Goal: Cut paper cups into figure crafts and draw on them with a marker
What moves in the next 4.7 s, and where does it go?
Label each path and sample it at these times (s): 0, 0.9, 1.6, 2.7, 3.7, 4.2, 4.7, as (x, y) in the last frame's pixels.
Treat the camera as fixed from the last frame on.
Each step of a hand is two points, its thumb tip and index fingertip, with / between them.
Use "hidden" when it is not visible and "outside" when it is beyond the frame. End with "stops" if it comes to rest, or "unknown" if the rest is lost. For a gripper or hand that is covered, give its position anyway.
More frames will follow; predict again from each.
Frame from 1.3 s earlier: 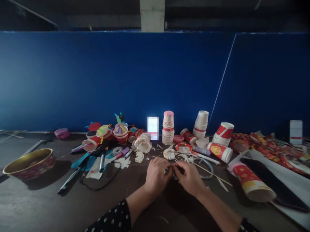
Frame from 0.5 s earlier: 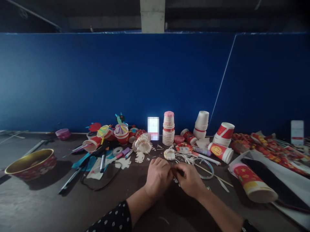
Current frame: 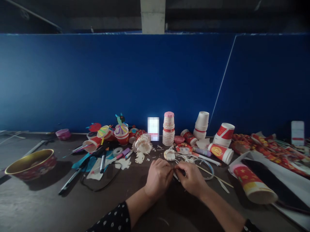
left hand: (173, 169)/(172, 174) (170, 170)/(171, 173) (169, 167)/(171, 169) (174, 164)/(173, 166) (174, 167)/(173, 170) (176, 169)/(175, 166) (174, 166)/(171, 165)
right hand: (176, 170)/(175, 175) (174, 170)/(172, 174) (174, 167)/(172, 173) (176, 162)/(174, 165) (193, 152)/(190, 150) (206, 154)/(206, 149) (201, 149)/(204, 147)

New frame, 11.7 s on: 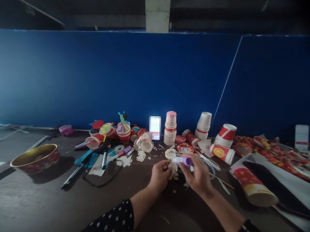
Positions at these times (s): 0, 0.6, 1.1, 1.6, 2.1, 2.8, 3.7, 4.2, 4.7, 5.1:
purple glue stick: (182, 160) (187, 156) (190, 156) (186, 158) (180, 163) (191, 155) (187, 158) (197, 151) (197, 156) (199, 158)
left hand: (176, 169)/(174, 164) (176, 169)/(174, 164) (176, 168)/(174, 164) (176, 168)/(174, 164) (176, 169)/(174, 165) (175, 168)/(174, 164) (175, 169)/(174, 164) (175, 168)/(173, 164) (173, 166)/(172, 163) (173, 163)/(171, 161)
right hand: (182, 163)/(183, 157) (185, 159)/(187, 155) (186, 159)/(188, 155) (185, 161)/(186, 156) (181, 164)/(182, 158) (188, 158)/(190, 154) (185, 162)/(186, 155) (195, 153)/(196, 147) (193, 157)/(195, 154) (176, 164)/(176, 166)

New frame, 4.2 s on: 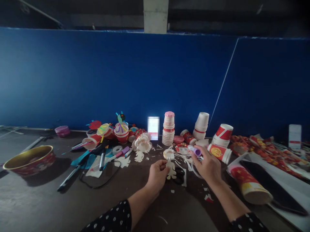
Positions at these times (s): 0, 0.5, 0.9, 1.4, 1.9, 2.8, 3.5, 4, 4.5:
white paper figure cutout: (171, 169) (171, 169) (172, 167) (180, 161) (180, 160) (170, 169) stops
purple glue stick: (195, 151) (195, 155) (197, 158) stops
round white fringed paper cup piece: (169, 154) (169, 154) (169, 154) (169, 154) (167, 154) (162, 150) (164, 150) (167, 152) (168, 154)
left hand: (173, 168)/(171, 164) (171, 166)/(170, 163) (171, 163)/(169, 161) (168, 154)/(162, 154) (164, 153)/(162, 151) (167, 148)/(164, 148) (168, 154)/(165, 152) (166, 158)/(167, 153) (167, 160)/(168, 155)
right hand: (193, 153)/(194, 147) (191, 156)/(192, 154) (174, 164)/(174, 166) (181, 159)/(181, 161) (181, 159)/(181, 160) (170, 167)/(171, 170) stops

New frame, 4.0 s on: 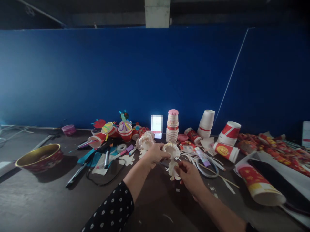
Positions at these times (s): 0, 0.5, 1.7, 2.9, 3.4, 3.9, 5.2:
white paper figure cutout: (173, 170) (174, 170) (178, 174) (181, 172) stops
round white fringed paper cup piece: (171, 151) (172, 153) (177, 155) (179, 153) stops
left hand: (170, 157)/(171, 152) (172, 158)/(172, 153) (177, 162)/(178, 156) (177, 160)/(179, 162) (180, 160)/(182, 162) (178, 159)/(180, 162) (178, 158)/(181, 160)
right hand: (175, 166)/(175, 169) (175, 165)/(175, 168) (177, 162)/(176, 163) (180, 159)/(178, 159) (181, 158)/(179, 158) (181, 158)/(179, 160) (181, 159)/(180, 155)

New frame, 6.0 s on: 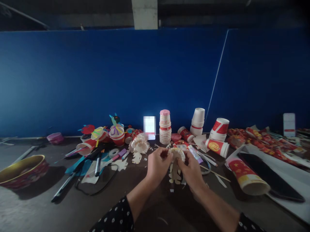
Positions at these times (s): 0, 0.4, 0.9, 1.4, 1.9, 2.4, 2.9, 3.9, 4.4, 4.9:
white paper figure cutout: (175, 174) (174, 177) (173, 176) (174, 178) (175, 179) (174, 181) (178, 173) (174, 171) (175, 172) (174, 169)
left hand: (171, 154)/(169, 153) (173, 156)/(171, 150) (170, 153)/(172, 151) (171, 154)/(173, 150) (170, 157)/(174, 151) (170, 158)/(174, 154) (175, 160)/(175, 161) (176, 158)/(176, 162) (178, 158)/(178, 161) (176, 157)/(176, 160)
right hand: (177, 157)/(178, 152) (178, 154)/(177, 151) (178, 154)/(177, 151) (183, 150)/(177, 150) (175, 157)/(174, 154) (176, 158)/(173, 154) (180, 153)/(179, 150) (176, 158)/(177, 163) (176, 157)/(173, 158) (175, 157)/(176, 161)

